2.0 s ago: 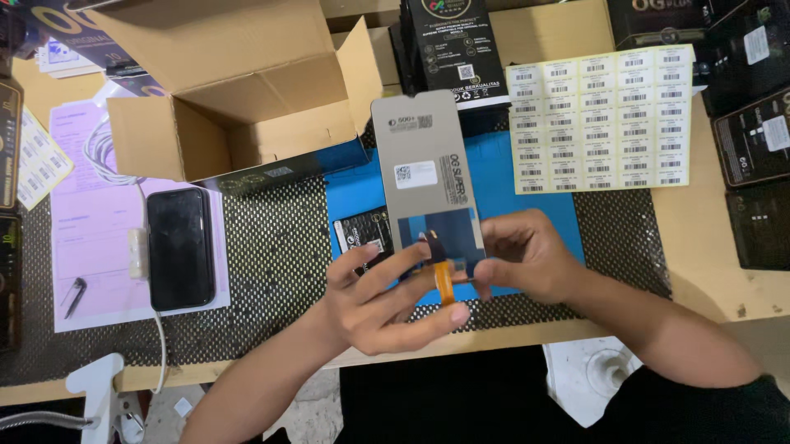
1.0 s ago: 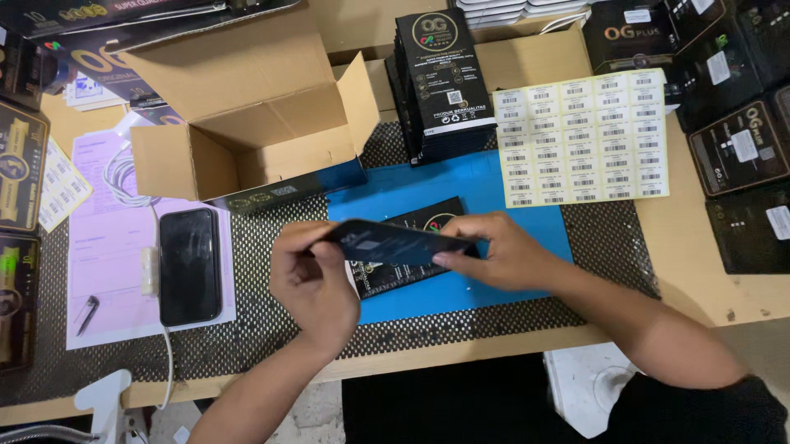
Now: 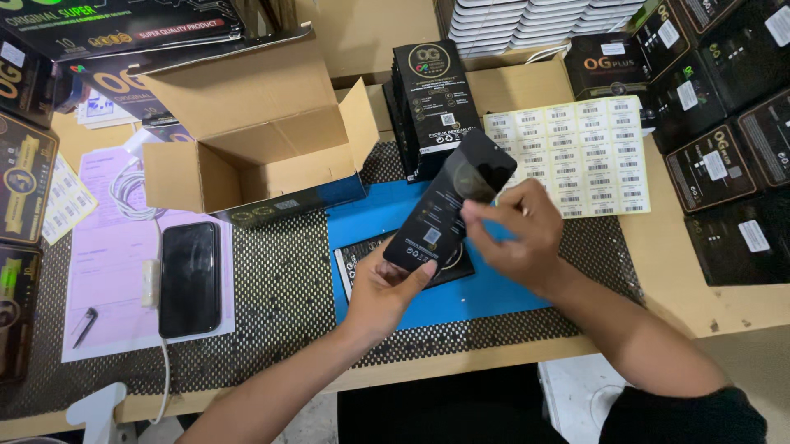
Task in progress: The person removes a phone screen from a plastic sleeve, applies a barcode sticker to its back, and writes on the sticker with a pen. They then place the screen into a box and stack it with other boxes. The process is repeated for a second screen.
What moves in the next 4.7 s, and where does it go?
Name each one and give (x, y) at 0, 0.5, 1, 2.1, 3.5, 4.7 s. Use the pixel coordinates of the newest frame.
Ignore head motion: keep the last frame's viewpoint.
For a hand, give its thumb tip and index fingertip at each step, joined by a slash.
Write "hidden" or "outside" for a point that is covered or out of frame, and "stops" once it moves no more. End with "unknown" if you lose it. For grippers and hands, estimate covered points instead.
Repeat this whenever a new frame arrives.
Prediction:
phone screen with flex cable: (449, 203) (380, 151) (419, 165) (422, 178) (447, 240) (430, 189)
clear printed protective film: (449, 203) (440, 226) (465, 245) (461, 221) (449, 231) (430, 189)
left hand: (433, 271)/(428, 245) (392, 255)/(372, 226) (399, 272)/(376, 227) (405, 258)/(388, 203) (379, 235)/(411, 229) (393, 245)/(404, 206)
right hand: (472, 213)/(469, 209) (524, 205)/(518, 205) (538, 201)/(540, 196) (533, 189)/(528, 195) (538, 202)/(535, 201) (432, 283)/(408, 246)

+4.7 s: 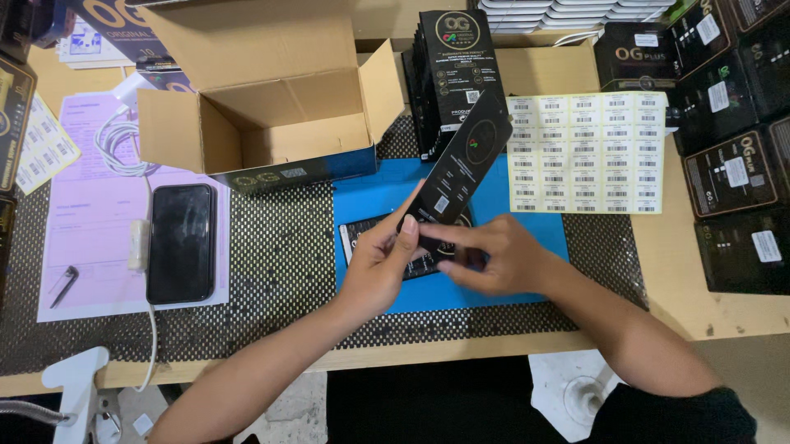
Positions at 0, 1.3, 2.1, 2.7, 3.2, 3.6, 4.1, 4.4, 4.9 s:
phone screen with flex cable: (457, 170) (509, 239) (434, 199) (425, 197) (431, 197) stops
clear printed protective film: (457, 170) (509, 239) hidden hidden hidden hidden hidden hidden hidden
sheet of barcode stickers: (586, 152) (586, 152) (586, 152) (597, 153) (589, 200) (584, 212) stops
left hand: (412, 226)/(425, 187) (422, 245)/(454, 241) (443, 250)/(446, 209) (424, 239)/(425, 199) (424, 237)/(438, 209) (425, 235)/(438, 210) (433, 236)/(446, 214) stops
right hand: (445, 269)/(424, 229) (542, 233)/(563, 223) (573, 149)/(569, 144) (540, 199)/(548, 179) (523, 279)/(526, 239) (530, 201)/(533, 191) stops

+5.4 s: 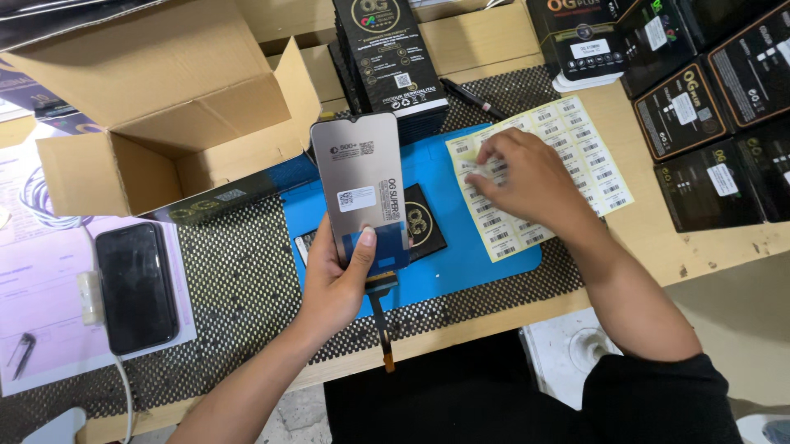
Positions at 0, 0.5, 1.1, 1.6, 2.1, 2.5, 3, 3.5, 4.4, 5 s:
phone screen with flex cable: (360, 195) (391, 203) (392, 211) (390, 208) (373, 242) (340, 238) (359, 233) (391, 242) stops
small barcode sticker: (476, 170) (419, 207) (387, 198) (383, 195) (366, 224) (327, 224) (343, 216) (373, 233) stops
black pen: (474, 100) (474, 100) (474, 100) (474, 100) (474, 100) (478, 102) (542, 59) (454, 199) (426, 204) (427, 203)
left hand: (371, 235)/(380, 204) (398, 248)/(404, 219) (398, 246)/(404, 224) (401, 246)/(397, 223) (347, 235)/(357, 198) (336, 230)/(332, 207) (341, 232)/(347, 204) (377, 242)/(369, 226) stops
right hand: (480, 188)/(484, 171) (440, 218)/(439, 207) (403, 201)/(403, 197) (406, 193)/(422, 145) (471, 116)/(477, 101) (495, 118)/(502, 105) (507, 81)/(523, 77) (397, 226)/(409, 217) (377, 212)/(400, 224) (374, 210)/(400, 225)

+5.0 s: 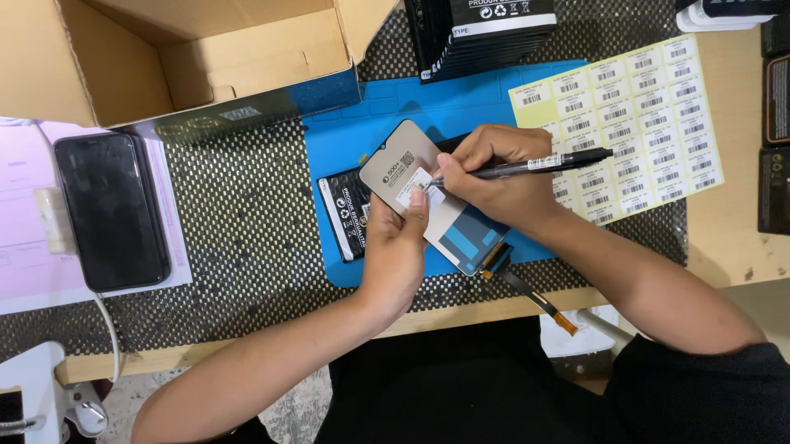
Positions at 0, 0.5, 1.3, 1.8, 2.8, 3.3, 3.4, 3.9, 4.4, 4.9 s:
phone screen with flex cable: (434, 197) (433, 197) (438, 202) (468, 214) (453, 81) (502, 68) (503, 68) (502, 73) (494, 70) outside
small barcode sticker: (416, 186) (414, 186) (418, 189) (460, 194) (446, 51) (495, 13) (498, 12) (500, 11) (492, 13) hidden
black pen: (522, 168) (523, 168) (597, 148) (518, 115) (624, 136) stops
left hand: (417, 198)/(411, 171) (416, 201)/(406, 173) (420, 201)/(415, 171) (460, 208)/(460, 173) (481, 215)/(474, 176) (498, 237)/(508, 230) (488, 235)/(505, 229) (472, 239)/(503, 231) (493, 229)/(492, 216) (503, 245)/(503, 205)
right hand: (433, 161)/(462, 185) (436, 159)/(462, 183) (485, 132)/(508, 161) (495, 131)/(505, 98) (498, 190)/(470, 156) (528, 176)/(506, 145) (528, 176)/(507, 144) (531, 178)/(509, 149) (507, 182)/(492, 144) (634, 95)/(610, 74)

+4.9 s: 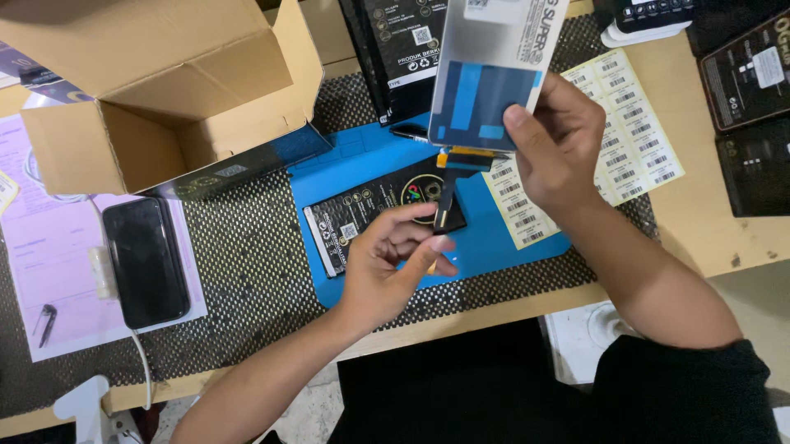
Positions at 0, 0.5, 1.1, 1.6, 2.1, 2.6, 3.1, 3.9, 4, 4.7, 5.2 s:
phone screen with flex cable: (496, 31) (518, 16) (439, 69) (390, 139) (385, 212) (342, 202) (384, 129) (390, 110) (364, 94) (403, 101) (422, 124)
clear printed protective film: hidden hidden hidden hidden hidden (342, 204) (384, 129) (402, 180) (403, 196) (479, 204) (467, 227)
small barcode sticker: hidden hidden (434, 29) (368, 113) (356, 191) hidden hidden hidden hidden hidden hidden
left hand: (441, 252)/(439, 218) (460, 276)/(466, 268) (434, 272)/(438, 269) (426, 252)/(442, 251) (415, 274)/(423, 273) (258, 226)/(271, 216) (310, 197)/(317, 192) (391, 218)/(378, 194) (376, 211)/(361, 185) (382, 239)/(346, 167) (386, 239)/(362, 185)
right hand: (513, 117)/(499, 103) (532, 89)/(517, 65) (476, 148)/(463, 143) (435, 200)/(419, 195) (447, 245)/(425, 235) (417, 207)/(425, 138) (473, 129)/(473, 116) (444, 237)/(446, 231) (469, 227)/(478, 219) (578, 153)/(576, 137) (578, 214)/(572, 193)

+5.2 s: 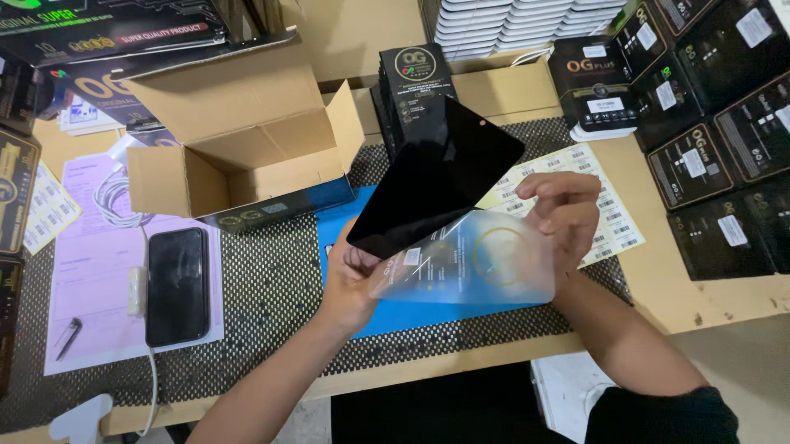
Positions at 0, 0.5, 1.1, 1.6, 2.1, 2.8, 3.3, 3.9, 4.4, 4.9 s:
phone screen with flex cable: (434, 180) (408, 171) (445, 205) (447, 235) (441, 208) (412, 180) (419, 181) (429, 191) (436, 199) (466, 229)
clear printed protective film: (467, 259) (455, 254) (461, 207) (447, 209) (454, 205) (412, 180) (419, 181) (429, 191) (436, 199) hidden
left hand: (400, 269)/(385, 223) (397, 260)/(376, 216) (419, 264)/(414, 214) (377, 225)/(399, 215) (381, 227)/(406, 225) (349, 223)/(378, 202) (372, 235)/(389, 201) (376, 242)/(394, 210) (361, 236)/(386, 217) (418, 262)/(455, 270)
right hand: (551, 249)/(547, 236) (550, 252)/(539, 244) (527, 172)/(530, 187) (520, 176)/(523, 188) (532, 176)/(531, 181) (519, 166)/(509, 164) (423, 267)/(398, 238) (469, 202)/(454, 161) (516, 176)/(513, 124) (490, 216)/(509, 206)

